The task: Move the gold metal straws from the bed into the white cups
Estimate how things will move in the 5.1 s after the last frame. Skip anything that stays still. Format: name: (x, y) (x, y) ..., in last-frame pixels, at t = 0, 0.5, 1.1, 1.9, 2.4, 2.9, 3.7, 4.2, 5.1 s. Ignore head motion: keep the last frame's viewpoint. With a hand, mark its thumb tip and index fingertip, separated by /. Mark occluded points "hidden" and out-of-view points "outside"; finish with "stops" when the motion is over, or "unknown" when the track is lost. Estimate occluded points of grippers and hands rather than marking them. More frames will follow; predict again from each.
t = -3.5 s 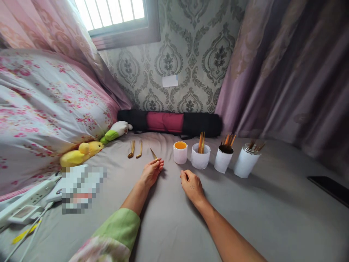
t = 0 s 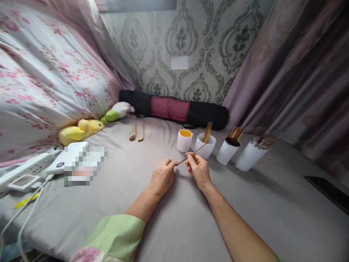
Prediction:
gold metal spoon straw: (191, 155) (191, 156) (192, 156) (192, 156) (192, 157) (194, 157) (203, 150) (227, 130) (218, 129)
left hand: (173, 168)/(179, 165) (175, 167)/(179, 166) (176, 164)/(178, 164) (178, 165)/(180, 167) (178, 167)/(179, 167) (177, 167)/(178, 167) (172, 164)/(174, 162) (170, 162)/(172, 160) (170, 162)/(172, 160)
right hand: (189, 155)/(186, 155) (189, 156)/(186, 156) (192, 155)/(189, 156) (192, 155)/(189, 157) (199, 151)/(194, 152) (213, 145)/(208, 146) (227, 134)/(224, 139) (254, 112)/(249, 117) (226, 112)/(221, 115)

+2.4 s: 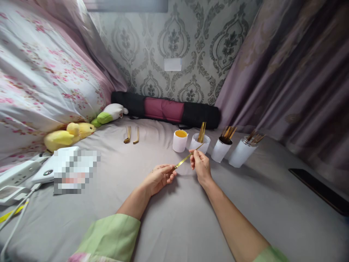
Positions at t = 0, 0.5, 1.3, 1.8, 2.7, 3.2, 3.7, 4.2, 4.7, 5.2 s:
gold metal spoon straw: (189, 156) (190, 156) (199, 150) (221, 129) (212, 128) (210, 132) (205, 134) stops
left hand: (175, 167)/(176, 168) (174, 168)/(175, 167) (169, 165)/(171, 163) (167, 163)/(169, 161) stops
right hand: (195, 150)/(190, 152) (208, 144)/(203, 146) (220, 133)/(218, 138) (244, 112)/(240, 117) (219, 112)/(214, 115) (214, 118)/(210, 122) (210, 123)/(207, 127) (205, 125)/(204, 129) (207, 125)/(206, 127) (214, 119)/(211, 124)

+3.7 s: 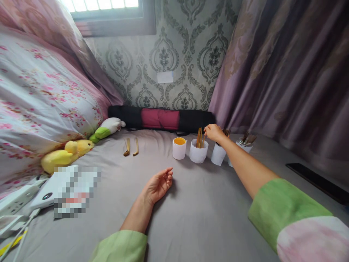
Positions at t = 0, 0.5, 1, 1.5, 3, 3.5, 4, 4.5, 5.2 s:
right hand: (205, 128)/(203, 132) (202, 131)/(201, 134) (203, 130)/(202, 133) (209, 124)/(207, 129) (188, 161)/(187, 166) (186, 167)/(185, 172) stops

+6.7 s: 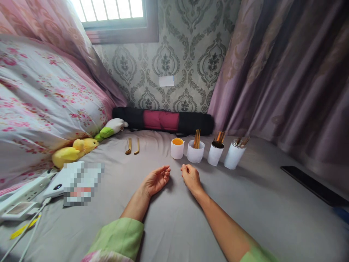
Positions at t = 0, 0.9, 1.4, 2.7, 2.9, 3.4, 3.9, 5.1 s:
left hand: (166, 169)/(168, 167) (166, 169)/(168, 167) (168, 170)/(170, 169) (157, 157)/(157, 158) unknown

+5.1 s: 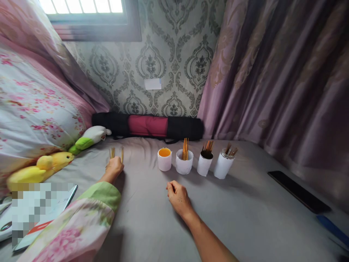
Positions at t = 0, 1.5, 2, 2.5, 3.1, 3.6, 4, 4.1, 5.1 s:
gold metal spoon straw: hidden hidden hidden hidden (129, 165) (140, 173) (148, 178) (148, 178) (154, 169)

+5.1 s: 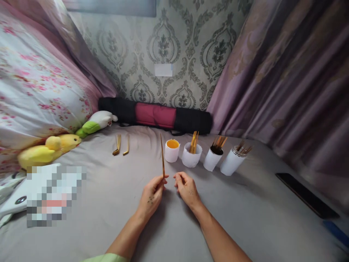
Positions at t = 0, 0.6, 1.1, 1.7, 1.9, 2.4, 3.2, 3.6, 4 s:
gold metal spoon straw: (163, 159) (171, 163) (175, 172) (182, 169) (184, 171) stops
left hand: (164, 184)/(169, 176) (166, 185)/(172, 179) (166, 187)/(172, 180) (165, 187)/(172, 182) (165, 187)/(172, 181) (164, 184)/(170, 179) (169, 180)/(172, 182) (173, 185)/(175, 186) (172, 186)/(174, 187)
right hand: (177, 175)/(174, 178) (179, 175)/(175, 175) (179, 178)/(176, 174) (177, 177)/(174, 173) (179, 175)/(175, 173) (181, 173)/(177, 175) (184, 172)/(179, 176) (183, 173)/(178, 178) (187, 170)/(181, 174)

